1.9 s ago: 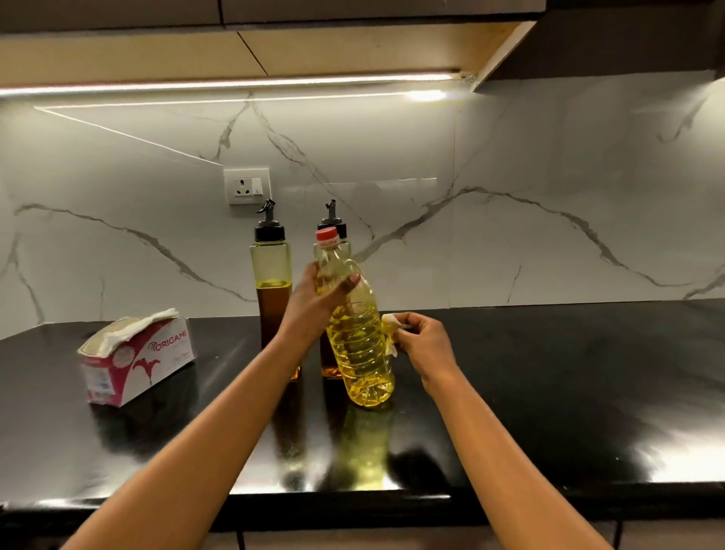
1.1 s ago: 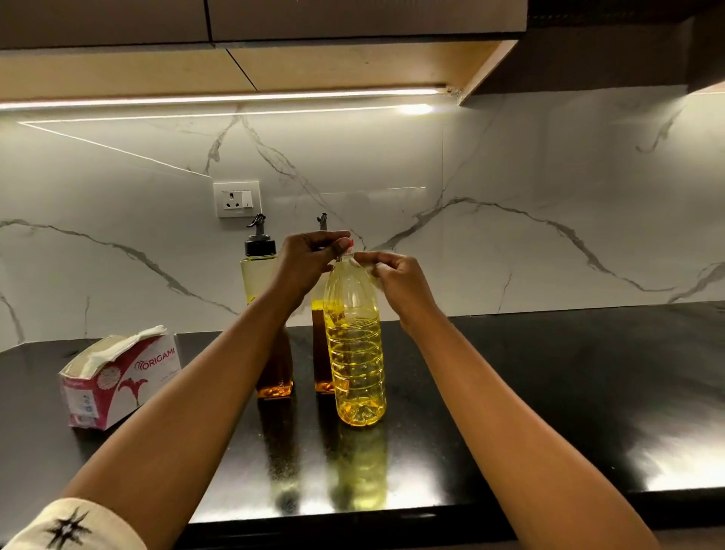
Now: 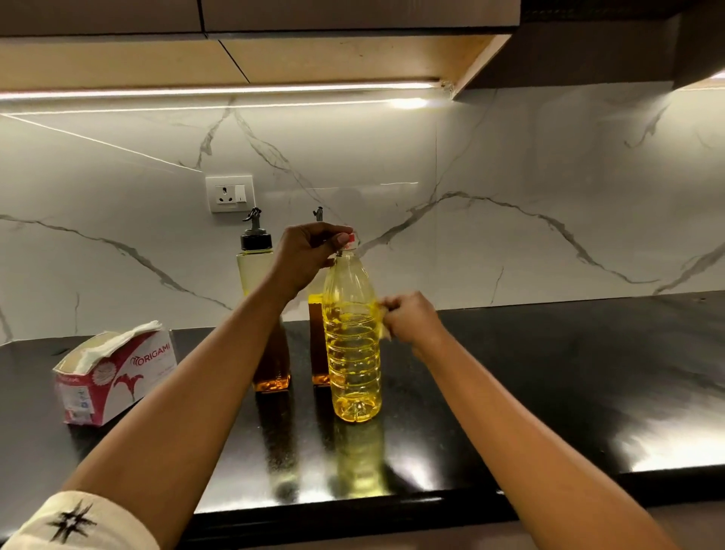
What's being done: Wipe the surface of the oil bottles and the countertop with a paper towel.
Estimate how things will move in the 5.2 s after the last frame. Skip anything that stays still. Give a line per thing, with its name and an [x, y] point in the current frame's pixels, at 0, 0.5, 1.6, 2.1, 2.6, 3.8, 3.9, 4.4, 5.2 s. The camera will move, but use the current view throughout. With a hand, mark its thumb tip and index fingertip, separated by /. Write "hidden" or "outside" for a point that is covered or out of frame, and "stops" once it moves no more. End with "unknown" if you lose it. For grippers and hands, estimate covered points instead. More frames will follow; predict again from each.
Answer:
plastic oil bottle with red cap: [352, 332] [352, 333] [342, 335] [338, 336] [333, 335] stops
crumpled paper towel: [383, 318] [372, 269] [360, 269] [371, 364] [365, 321] [370, 411] [369, 391] [352, 279] [350, 266]
left hand: [342, 238]/[347, 220] [338, 241]/[347, 227] [333, 243]/[337, 226] [330, 246]/[332, 234] [328, 244]/[328, 233] stops
right hand: [379, 312]/[371, 311] [374, 271]/[363, 260] [354, 266]/[351, 260] [376, 362]/[364, 357] [367, 314]/[358, 314] [373, 412]/[362, 405] [370, 391]/[361, 384] [347, 273]/[346, 268] [347, 260]/[345, 255]

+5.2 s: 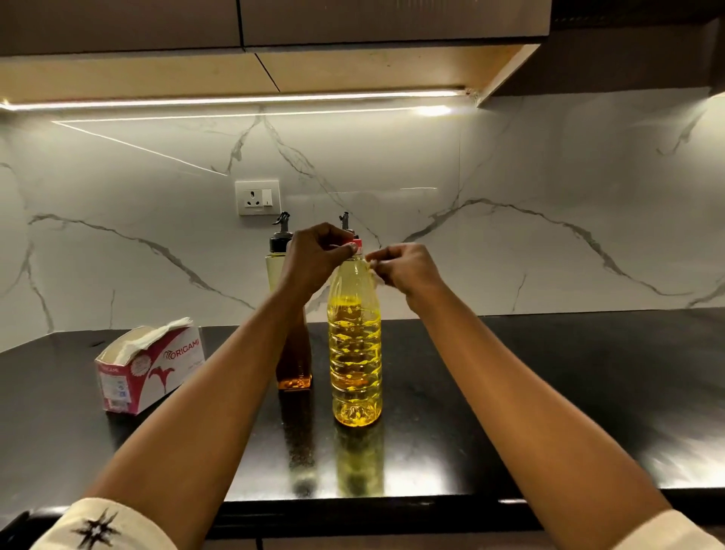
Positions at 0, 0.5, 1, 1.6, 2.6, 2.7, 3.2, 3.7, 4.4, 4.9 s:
crumpled paper towel: [375, 270] [383, 402] [375, 272] [386, 383] [378, 360] [381, 319] [381, 342] [377, 300] [379, 379] [370, 296]
right hand: [372, 264]/[370, 260] [391, 404]/[379, 399] [371, 264]/[366, 259] [390, 378]/[378, 376] [387, 354]/[374, 352] [385, 314]/[374, 310] [386, 340]/[375, 338] [381, 293]/[372, 290] [389, 376]/[376, 374] [376, 293]/[364, 289]

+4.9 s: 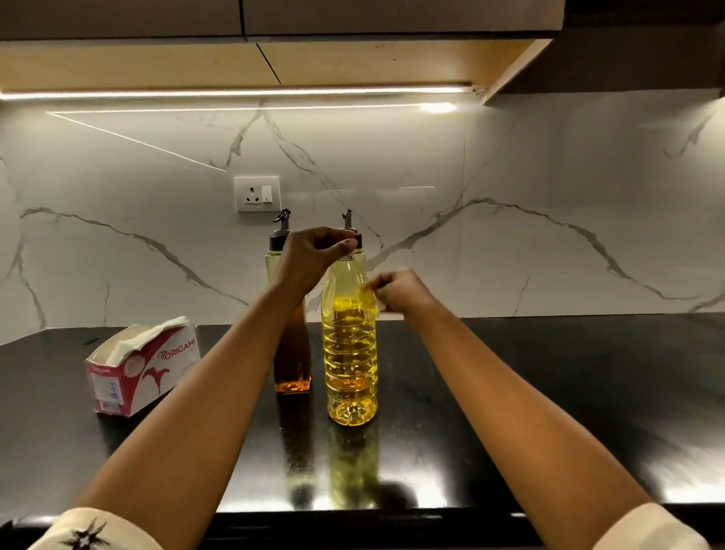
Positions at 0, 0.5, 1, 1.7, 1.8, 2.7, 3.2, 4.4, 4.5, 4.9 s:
plastic oil bottle with red cap: [350, 335] [351, 336] [354, 337] [353, 339] [353, 338] [340, 317] [336, 317] [424, 306] stops
crumpled paper towel: [373, 297] [383, 326] [383, 349] [414, 400] [414, 400] [410, 367] [393, 365] [467, 381] [464, 382] [459, 384]
left hand: [350, 246]/[347, 234] [349, 243]/[353, 231] [344, 247]/[355, 236] [356, 260]/[354, 238] [359, 263]/[354, 238] [355, 259]/[338, 214] [346, 258]/[327, 214] [438, 257]/[414, 219] [438, 257]/[408, 222] [445, 261]/[406, 235]
right hand: [379, 294]/[367, 290] [386, 319]/[374, 316] [389, 343]/[377, 341] [442, 371]/[420, 366] [422, 379]/[404, 372] [417, 374]/[408, 369] [374, 380]/[388, 361] [456, 397]/[460, 375] [454, 397]/[458, 374] [449, 399]/[452, 376]

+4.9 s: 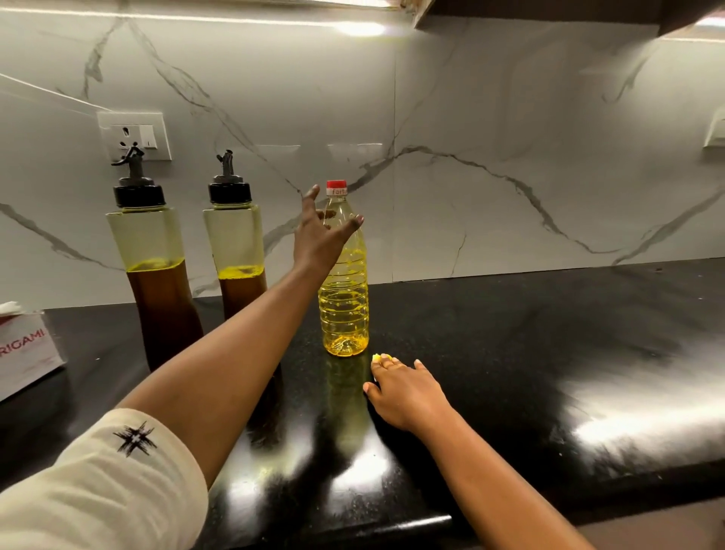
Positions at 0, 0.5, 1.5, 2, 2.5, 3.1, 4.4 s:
tall oil dispenser with black spout: [240, 268] [240, 268] [106, 236] [22, 245] [23, 248] [35, 252] [276, 267]
crumpled paper towel: [379, 359] [375, 362] [286, 339] [288, 326] [238, 357] [283, 373] [331, 367]
left hand: [362, 217]/[317, 186] [287, 251]/[243, 198] [155, 253]/[115, 222] [79, 257]/[33, 227] [79, 262]/[36, 233] [91, 261]/[44, 234] [304, 272]/[271, 253]
right hand: [366, 379]/[373, 350] [361, 382]/[369, 355] [265, 358]/[285, 335] [266, 342]/[287, 325] [225, 377]/[237, 355] [255, 393]/[279, 371] [331, 372]/[335, 373]

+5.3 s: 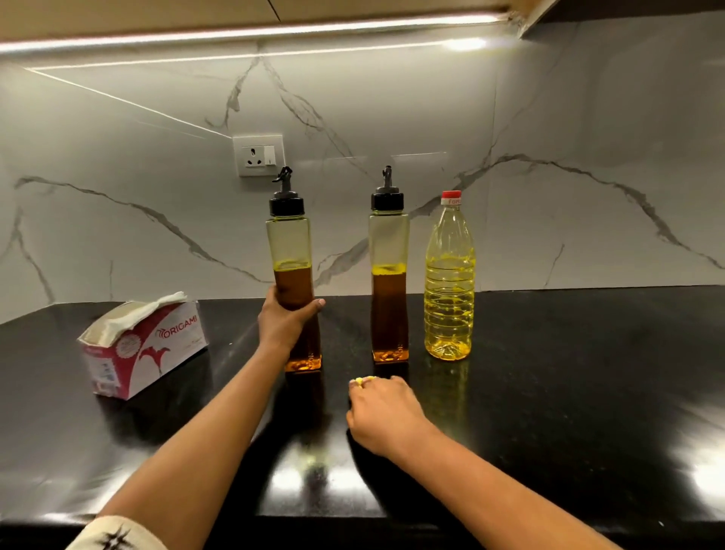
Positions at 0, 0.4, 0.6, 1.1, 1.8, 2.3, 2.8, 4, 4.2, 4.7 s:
tall oil dispenser with black spout: [293, 278] [231, 260] [212, 256] [205, 254] [200, 260] [215, 270] [236, 269] [327, 271] stops
crumpled paper towel: [362, 381] [324, 339] [320, 340] [310, 344] [295, 349] [329, 360] [348, 380] [387, 367] [390, 370] [315, 434]
left hand: [325, 300]/[293, 284] [263, 285]/[237, 270] [243, 280]/[217, 266] [238, 278]/[211, 264] [233, 283]/[204, 270] [245, 292]/[216, 280] [266, 294]/[237, 281] [356, 294]/[325, 278] [355, 316]/[310, 287] [220, 397]/[227, 376]
right hand: [351, 397]/[357, 385] [303, 358]/[327, 336] [279, 343]/[307, 326] [279, 339]/[319, 327] [261, 367]/[297, 345] [295, 381]/[328, 357] [320, 402]/[342, 373] [397, 370]/[388, 364] [398, 371]/[385, 366] [280, 443]/[271, 439]

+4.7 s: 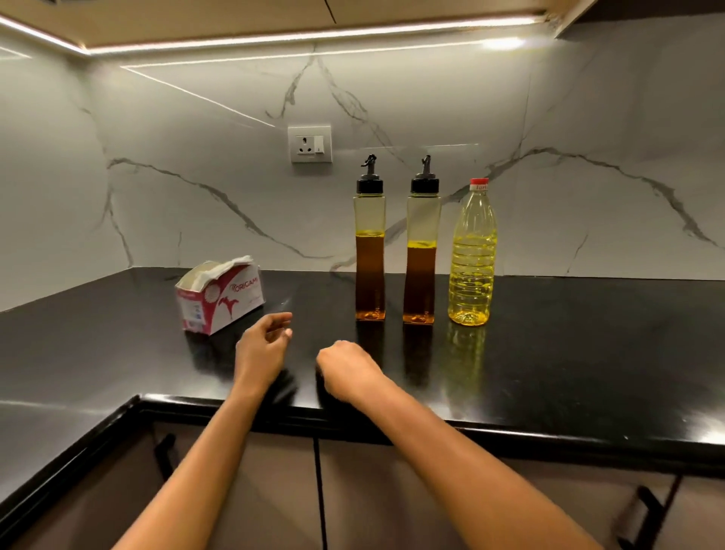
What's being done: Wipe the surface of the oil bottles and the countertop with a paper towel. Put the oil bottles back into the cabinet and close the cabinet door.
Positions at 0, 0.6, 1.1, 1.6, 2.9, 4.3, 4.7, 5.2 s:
crumpled paper towel: [358, 365] [241, 436] outside outside hidden hidden hidden hidden
left hand: [288, 331]/[292, 317] [237, 434]/[229, 408] outside outside [426, 369]/[424, 362] [429, 229]/[429, 216] outside outside
right hand: [333, 365]/[325, 365] [249, 429]/[257, 423] outside outside [451, 372]/[449, 371] [446, 215]/[449, 205] outside outside

